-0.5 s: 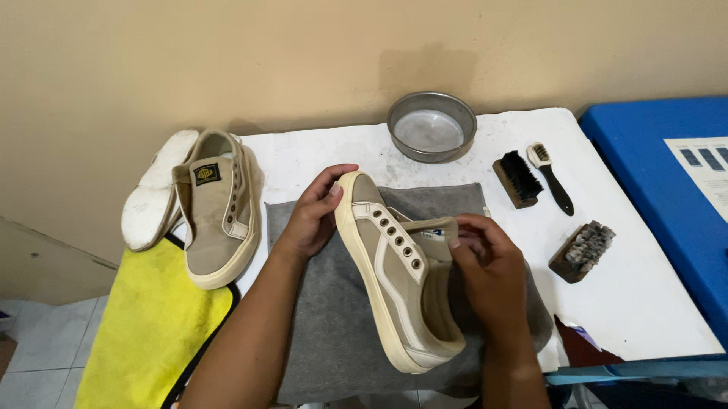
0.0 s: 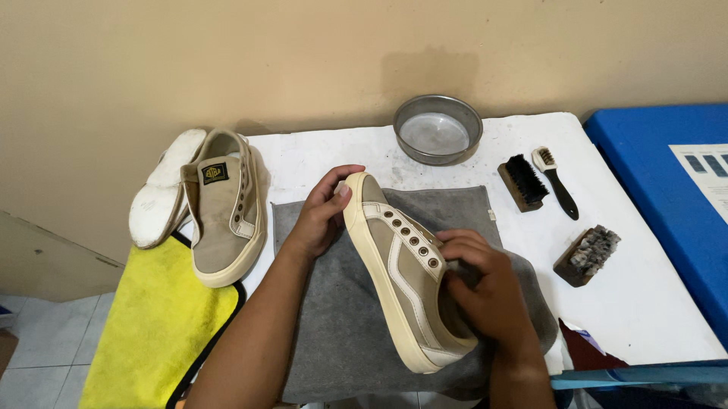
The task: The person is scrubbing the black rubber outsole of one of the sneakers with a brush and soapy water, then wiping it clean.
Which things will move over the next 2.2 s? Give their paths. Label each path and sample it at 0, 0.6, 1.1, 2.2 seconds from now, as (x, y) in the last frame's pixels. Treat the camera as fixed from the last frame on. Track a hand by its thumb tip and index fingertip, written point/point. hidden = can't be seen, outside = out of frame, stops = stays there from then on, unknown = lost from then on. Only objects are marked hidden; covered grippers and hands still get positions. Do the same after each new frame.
beige sneaker with black outsole: (407, 276) (407, 275) (409, 275) (427, 256)
left hand: (350, 190)/(361, 171) (350, 190)/(360, 170) (350, 192)/(360, 171) (334, 181)/(349, 173)
right hand: (456, 279)/(435, 261) (437, 277)/(428, 253) (432, 291)/(427, 243) (492, 250)/(481, 234)

